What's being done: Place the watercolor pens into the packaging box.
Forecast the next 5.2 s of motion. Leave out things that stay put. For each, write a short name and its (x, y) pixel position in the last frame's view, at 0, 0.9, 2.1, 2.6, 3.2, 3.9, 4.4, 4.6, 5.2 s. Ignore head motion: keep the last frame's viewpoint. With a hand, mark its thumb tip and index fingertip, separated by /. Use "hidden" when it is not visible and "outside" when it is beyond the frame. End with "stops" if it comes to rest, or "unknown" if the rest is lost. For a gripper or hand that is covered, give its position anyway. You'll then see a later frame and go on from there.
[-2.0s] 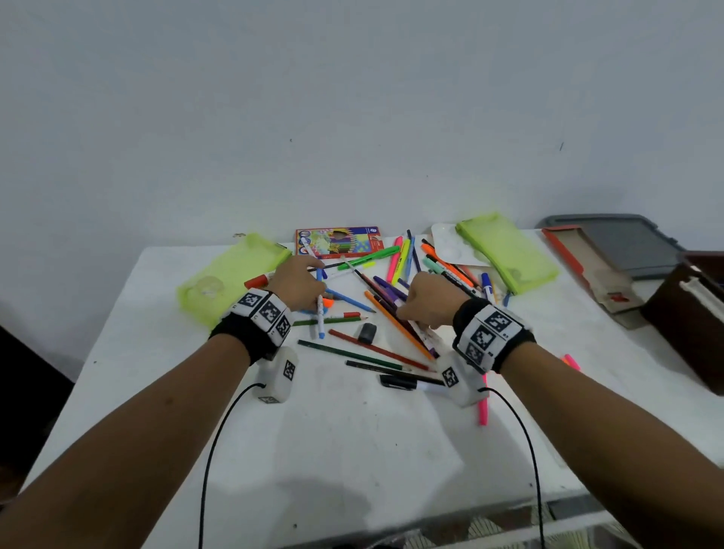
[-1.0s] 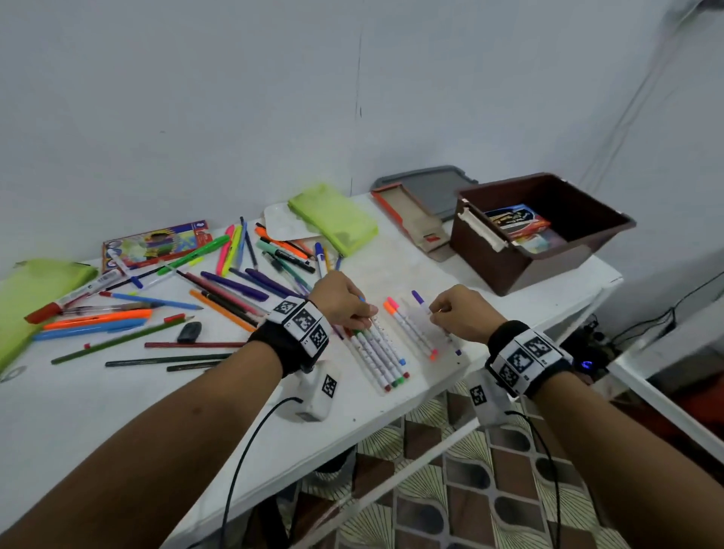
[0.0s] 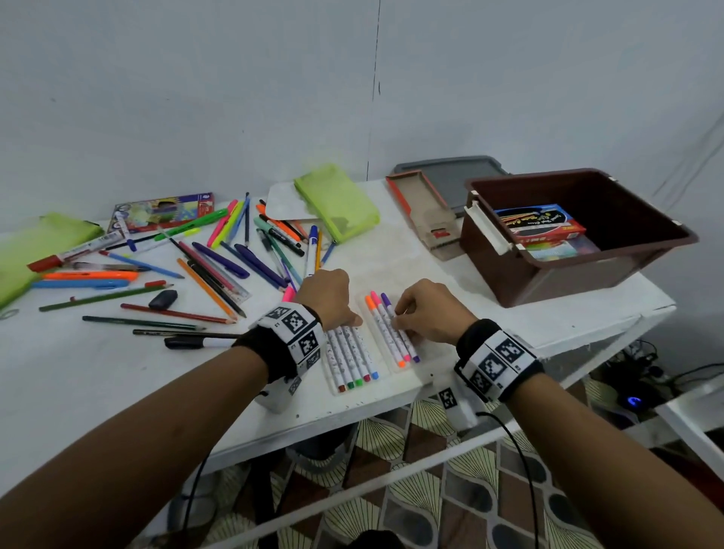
left hand: (363, 321)/(340, 305) (362, 320)/(343, 301) (361, 318)/(343, 301) (362, 319)/(341, 302) (362, 339)/(341, 303) (360, 335)/(338, 313) (363, 342)/(343, 308) (360, 331)/(338, 311) (202, 279)/(209, 283)
right hand: (395, 321)/(400, 323) (373, 313)/(376, 296) (391, 311)/(369, 293) (390, 325)/(377, 306) (394, 356)/(375, 296) (391, 353)/(368, 294) (392, 356)/(368, 293) (392, 355)/(371, 297) (258, 292)/(273, 288)

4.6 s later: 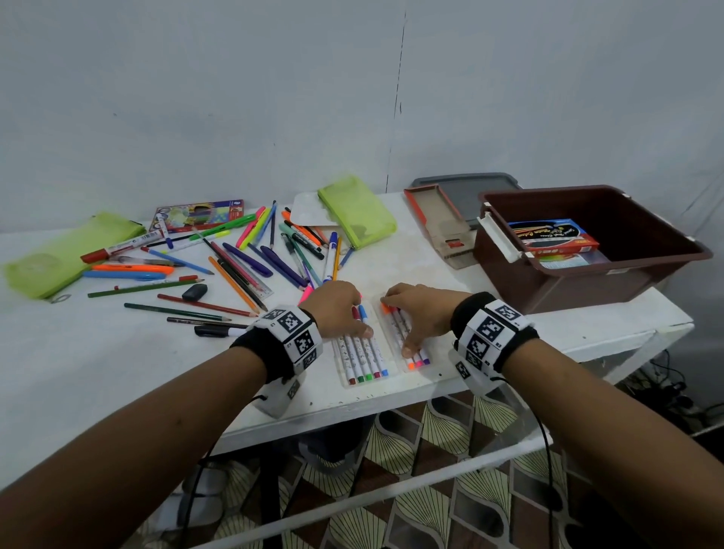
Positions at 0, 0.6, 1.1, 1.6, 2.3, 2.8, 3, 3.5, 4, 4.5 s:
white marker with dark blue cap: (165, 232) (165, 232) (165, 232) (164, 223) (161, 209) (267, 221) (311, 245) (379, 316) (383, 337) (383, 342)
white marker with yellow cap: (204, 240) (204, 240) (204, 240) (195, 240) (190, 186) (316, 231) (377, 267) (424, 306) (424, 326) (421, 323)
left hand: (373, 329)/(353, 311) (230, 274)/(236, 278) (141, 250)/(151, 256) (164, 238)/(150, 242) (154, 222)/(154, 233) (247, 221)/(251, 226) (300, 233)/(301, 239) (376, 295)/(371, 286) (389, 318)/(367, 316) (386, 325)/(361, 308)
right hand: (403, 354)/(385, 299) (280, 287)/(294, 285) (221, 249)/(229, 253) (212, 232)/(211, 233) (191, 172)/(192, 175) (327, 232)/(323, 229) (389, 270)/(392, 270) (431, 316)/(427, 310) (430, 327)/(425, 319) (422, 326)/(423, 320)

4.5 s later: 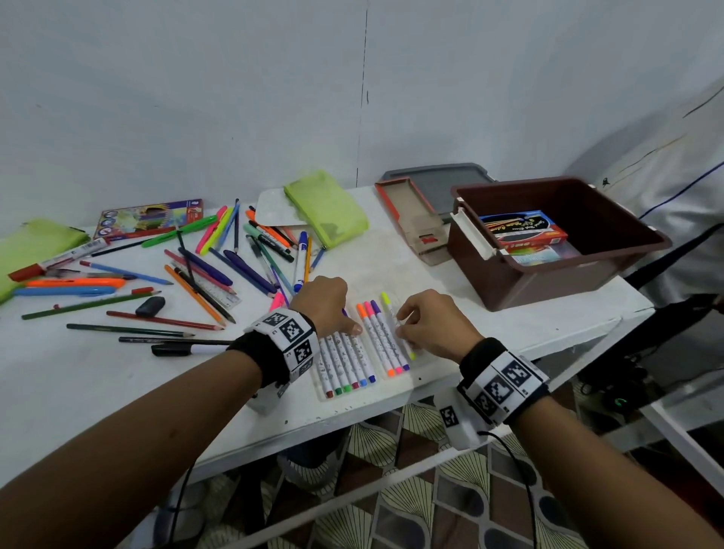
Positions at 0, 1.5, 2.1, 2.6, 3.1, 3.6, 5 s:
lime green pencil pouch: (326, 208) (326, 208) (324, 192) (363, 199) (363, 225) stops
white plastic palette: (276, 207) (276, 207) (274, 205) (311, 208) stops
orange highlighter: (269, 231) (269, 231) (269, 231) (269, 231) (269, 231) (271, 208) (274, 225)
left hand: (362, 329)/(335, 313) (346, 307)/(335, 296) (234, 244)/(239, 240) (228, 237)/(263, 231) (222, 247)/(238, 247) (198, 244)/(209, 240) (253, 252)/(264, 247)
right hand: (399, 328)/(400, 322) (366, 305)/(371, 294) (292, 229)/(270, 208) (331, 211)/(320, 207) (270, 239)/(273, 232) (281, 229)/(270, 201) (342, 225)/(350, 223)

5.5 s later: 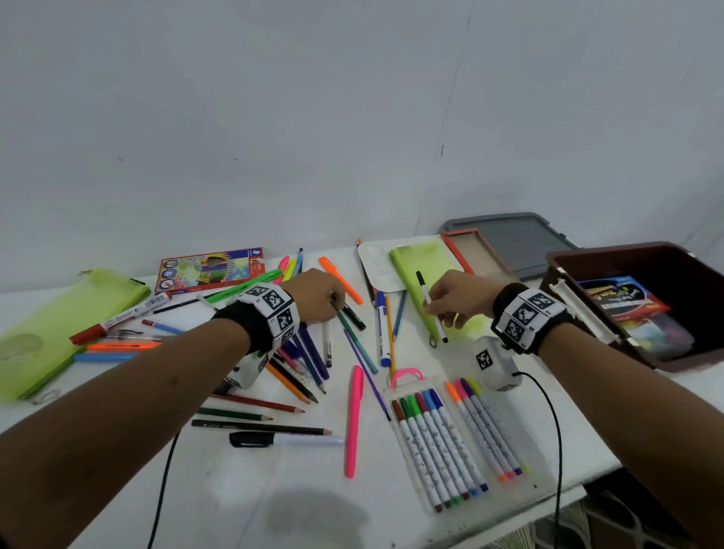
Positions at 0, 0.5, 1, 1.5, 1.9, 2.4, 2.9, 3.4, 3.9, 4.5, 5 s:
white marker with black cap: (432, 307) (490, 386) (499, 418) (501, 420) (499, 420) hidden hidden hidden hidden hidden hidden
white marker with red cap: hidden hidden hidden hidden hidden hidden hidden hidden hidden (206, 363) (237, 330)
left hand: (335, 309)/(341, 308) (432, 388)/(426, 363) (427, 396)/(418, 378) (428, 396)/(419, 379) (426, 392)/(417, 376) (298, 355)/(309, 352) (206, 401)/(218, 385) (165, 355)/(171, 357) (68, 351)/(87, 325) (102, 331)/(89, 329) (128, 318)/(124, 306)
right hand: (430, 311)/(440, 319) (490, 394)/(501, 395) (506, 426)/(517, 428) (507, 432)/(518, 429) (517, 436)/(517, 428) (410, 401)/(425, 402) (303, 450)/(302, 435) (300, 374)/(301, 379) (197, 355)/(199, 347) (217, 350)/(217, 351) (232, 319)/(219, 326)

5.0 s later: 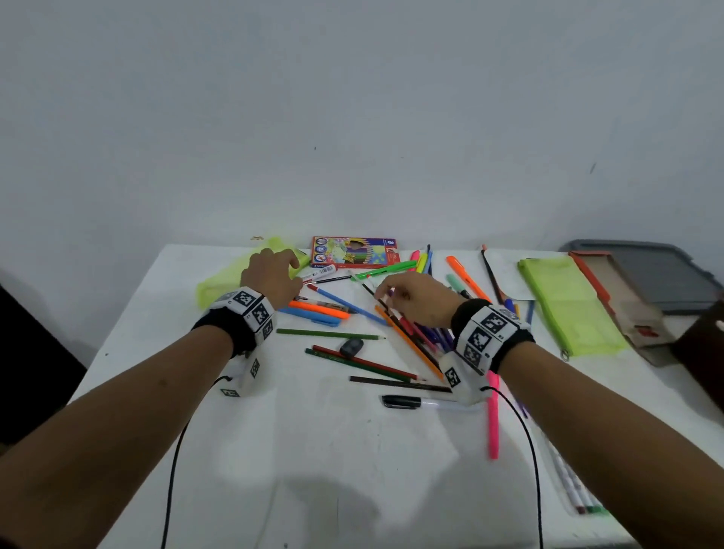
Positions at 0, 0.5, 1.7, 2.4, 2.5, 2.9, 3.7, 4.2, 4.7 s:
white marker with purple cap: (625, 448) (625, 448) (625, 448) (625, 448) (625, 448) (625, 448) (625, 448) (657, 448) hidden
white marker with yellow cap: (633, 448) (633, 448) (633, 448) (633, 448) (633, 448) (633, 448) (633, 448) (660, 441) hidden
white marker with black cap: hidden (638, 447) (638, 447) (638, 447) (638, 447) (638, 447) (638, 447) (658, 432) hidden
white marker with red cap: (393, 307) (590, 341) (678, 460) (671, 457) (672, 456) (672, 456) (662, 453) (680, 432) hidden
clear plastic marker case: (579, 481) (579, 481) (579, 481) (579, 481) (579, 481) (579, 481) (586, 446) (622, 456) (566, 447)
left hand: (299, 280)/(296, 270) (508, 334)/(510, 334) (609, 441)/(593, 391) (610, 443)/(593, 393) (611, 443)/(594, 393) (612, 469)/(598, 392) (559, 384)/(543, 375) (537, 373)/(529, 382) (529, 418)/(519, 391)
right hand: (392, 296)/(378, 300) (585, 341)/(609, 363) (691, 462)/(689, 464) (684, 468)/(663, 450) (683, 481)/(670, 458) (674, 473)/(681, 460) (673, 475)/(670, 440) (681, 435)/(680, 418) (590, 469)/(572, 443)

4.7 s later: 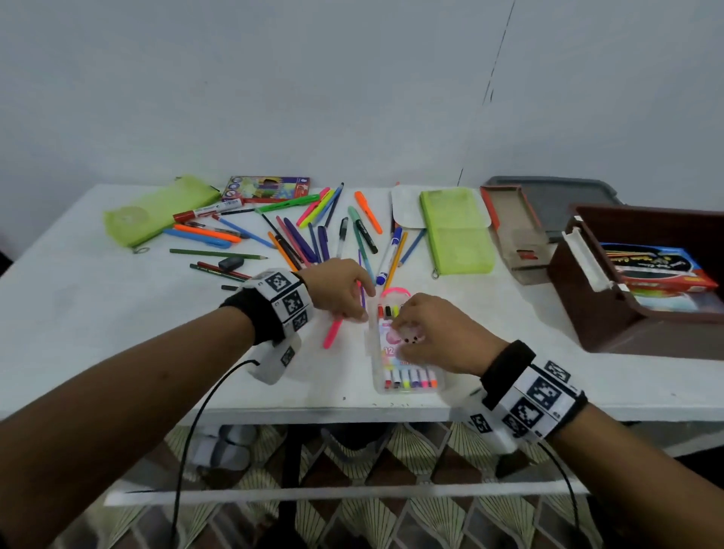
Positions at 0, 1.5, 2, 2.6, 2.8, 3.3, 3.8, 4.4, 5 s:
clear plastic marker case: (405, 345) (414, 333) (442, 300) (482, 236) (553, 198) outside outside outside outside
left hand: (366, 317)/(370, 298) (381, 321)/(399, 283) (439, 294)/(422, 302) (460, 234)/(465, 237) (516, 197)/(520, 190) (608, 207)/(604, 199) (595, 216)/(596, 204) stops
right hand: (399, 352)/(396, 336) (414, 333)/(439, 339) (458, 315)/(453, 305) (493, 203)/(500, 191) (575, 151)/(571, 141) outside (721, 245)/outside outside outside/(704, 269)

